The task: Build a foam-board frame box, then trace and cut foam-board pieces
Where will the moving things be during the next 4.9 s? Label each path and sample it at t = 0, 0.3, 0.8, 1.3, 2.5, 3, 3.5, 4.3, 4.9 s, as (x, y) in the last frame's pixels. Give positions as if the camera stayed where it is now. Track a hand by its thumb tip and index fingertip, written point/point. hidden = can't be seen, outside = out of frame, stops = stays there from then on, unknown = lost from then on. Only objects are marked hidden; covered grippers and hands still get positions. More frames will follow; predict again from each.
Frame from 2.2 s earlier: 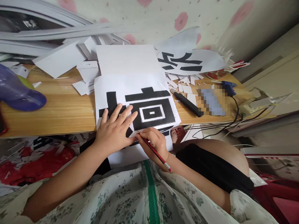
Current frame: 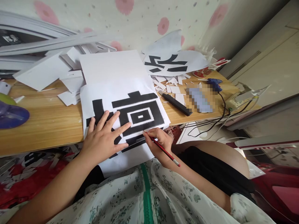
red pencil: (162, 148) (167, 148) (178, 143) (186, 140) (134, 118) (133, 118) (133, 116) (135, 115) (138, 119)
left hand: (127, 143)/(130, 124) (126, 143)/(129, 124) (126, 142)/(129, 124) (124, 138)/(129, 124) (125, 138)/(125, 117) unknown
right hand: (146, 133)/(146, 139) (150, 132)/(151, 137) (160, 129)/(160, 132) (166, 126)/(168, 130) (119, 113)/(123, 115) (119, 113)/(124, 115) (121, 111)/(123, 113) (124, 112)/(129, 117) (128, 116)/(132, 121)

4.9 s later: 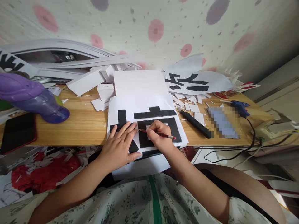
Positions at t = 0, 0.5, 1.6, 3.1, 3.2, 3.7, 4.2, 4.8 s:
red pencil: (158, 134) (160, 137) (172, 129) (170, 137) (174, 135) (175, 133) (257, 157) (241, 150)
left hand: (139, 150)/(137, 129) (139, 150)/(141, 131) (138, 150)/(140, 131) (144, 147)/(148, 133) (143, 146)/(148, 134) (147, 156)/(150, 136) stops
right hand: (148, 130)/(152, 134) (149, 134)/(154, 139) (163, 123)/(163, 127) (160, 134)/(165, 139) (161, 131)/(166, 138) (166, 125)/(171, 133) (250, 149)/(243, 149) (232, 146)/(228, 144)

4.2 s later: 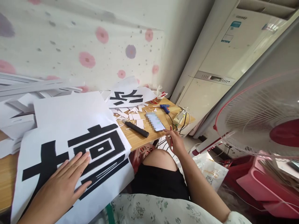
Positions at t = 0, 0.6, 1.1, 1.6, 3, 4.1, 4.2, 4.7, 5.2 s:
right hand: (167, 134)/(165, 136) (162, 136)/(160, 136) (161, 135)/(160, 135) (162, 135)/(159, 132) (163, 135)/(159, 133) (163, 135)/(161, 135) (163, 135)/(161, 136) (164, 135)/(162, 137) (164, 135)/(160, 134)

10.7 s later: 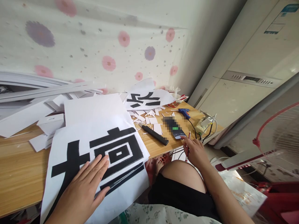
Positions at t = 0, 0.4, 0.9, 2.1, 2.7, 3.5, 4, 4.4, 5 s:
red pencil: (189, 146) (189, 146) (189, 145) (188, 149) (131, 180) (127, 178) (134, 176) (142, 171) (145, 168)
right hand: (186, 145)/(180, 140) (185, 144)/(180, 140) (186, 145)/(179, 140) (184, 144)/(182, 141) (119, 173)/(115, 176) (117, 171)/(117, 178) (124, 168)/(122, 176) (133, 163)/(132, 170) (134, 160)/(130, 160)

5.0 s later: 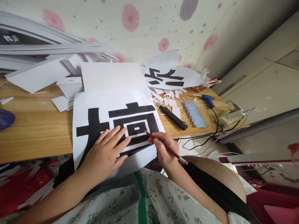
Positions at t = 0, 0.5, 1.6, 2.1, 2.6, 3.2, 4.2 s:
red pencil: (167, 148) (161, 148) (166, 125) (164, 124) (167, 126) (167, 125) (143, 133)
left hand: (125, 152)/(130, 139) (124, 151)/(131, 139) (125, 151)/(131, 139) (126, 151)/(132, 139) (128, 151)/(132, 140) (143, 152)/(149, 134) (143, 150)/(148, 134)
right hand: (155, 139)/(151, 138) (147, 139)/(149, 146) (153, 120)/(153, 122) (154, 121)/(156, 125) (155, 124)/(158, 127) (155, 126)/(160, 129) (135, 130)/(134, 133)

